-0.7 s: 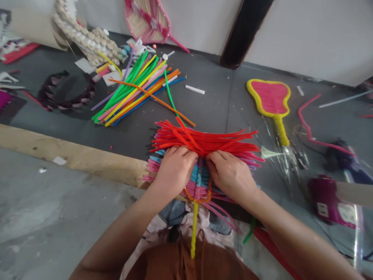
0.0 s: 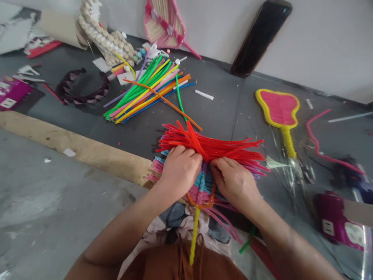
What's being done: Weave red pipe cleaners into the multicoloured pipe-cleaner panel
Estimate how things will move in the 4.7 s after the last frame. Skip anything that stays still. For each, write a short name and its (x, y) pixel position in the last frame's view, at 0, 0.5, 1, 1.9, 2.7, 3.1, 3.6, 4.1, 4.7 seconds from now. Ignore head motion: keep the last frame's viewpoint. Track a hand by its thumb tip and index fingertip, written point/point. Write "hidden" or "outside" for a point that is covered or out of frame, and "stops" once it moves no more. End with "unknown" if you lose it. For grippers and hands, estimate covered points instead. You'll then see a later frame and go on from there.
green pipe cleaner: (251, 237) (252, 240) (255, 240) (213, 167) (209, 170) (211, 165) (212, 162) (214, 162) (210, 156)
left hand: (199, 160)/(196, 166) (197, 160)/(197, 164) (195, 159)/(195, 162) (166, 142)/(172, 141) (187, 180)/(190, 169) (198, 164)/(200, 156) (196, 165)/(201, 158) (196, 162)/(198, 163) (195, 158)/(193, 162)
right hand: (214, 165)/(211, 167) (212, 164)/(210, 167) (219, 168)/(218, 170) (224, 164)/(216, 162) (228, 176)/(234, 186) (228, 172)/(231, 176) (237, 171)/(235, 171) (220, 165)/(213, 157) (213, 159)/(210, 161)

